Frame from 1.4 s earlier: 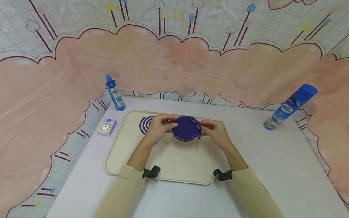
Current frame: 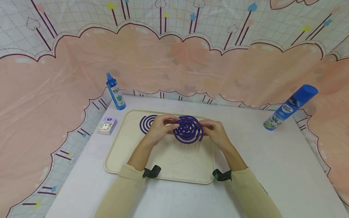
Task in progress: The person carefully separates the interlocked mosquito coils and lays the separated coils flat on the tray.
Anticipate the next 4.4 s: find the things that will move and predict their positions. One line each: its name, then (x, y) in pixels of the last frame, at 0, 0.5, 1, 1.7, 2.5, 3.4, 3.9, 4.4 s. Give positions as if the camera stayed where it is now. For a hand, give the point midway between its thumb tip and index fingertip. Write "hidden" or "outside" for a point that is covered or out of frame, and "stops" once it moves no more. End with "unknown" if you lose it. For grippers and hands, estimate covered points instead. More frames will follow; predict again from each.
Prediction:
purple spiral mosquito coil: (187, 130) (184, 127) (173, 121) (155, 133) (148, 148) (147, 151) stops
purple spiral mosquito coil: (190, 129) (191, 124) (200, 120) (197, 134) (190, 152) (189, 155) stops
left hand: (175, 123) (171, 119) (158, 116) (142, 129) (136, 145) (134, 150) stops
right hand: (194, 125) (198, 122) (206, 121) (202, 134) (194, 151) (193, 155) stops

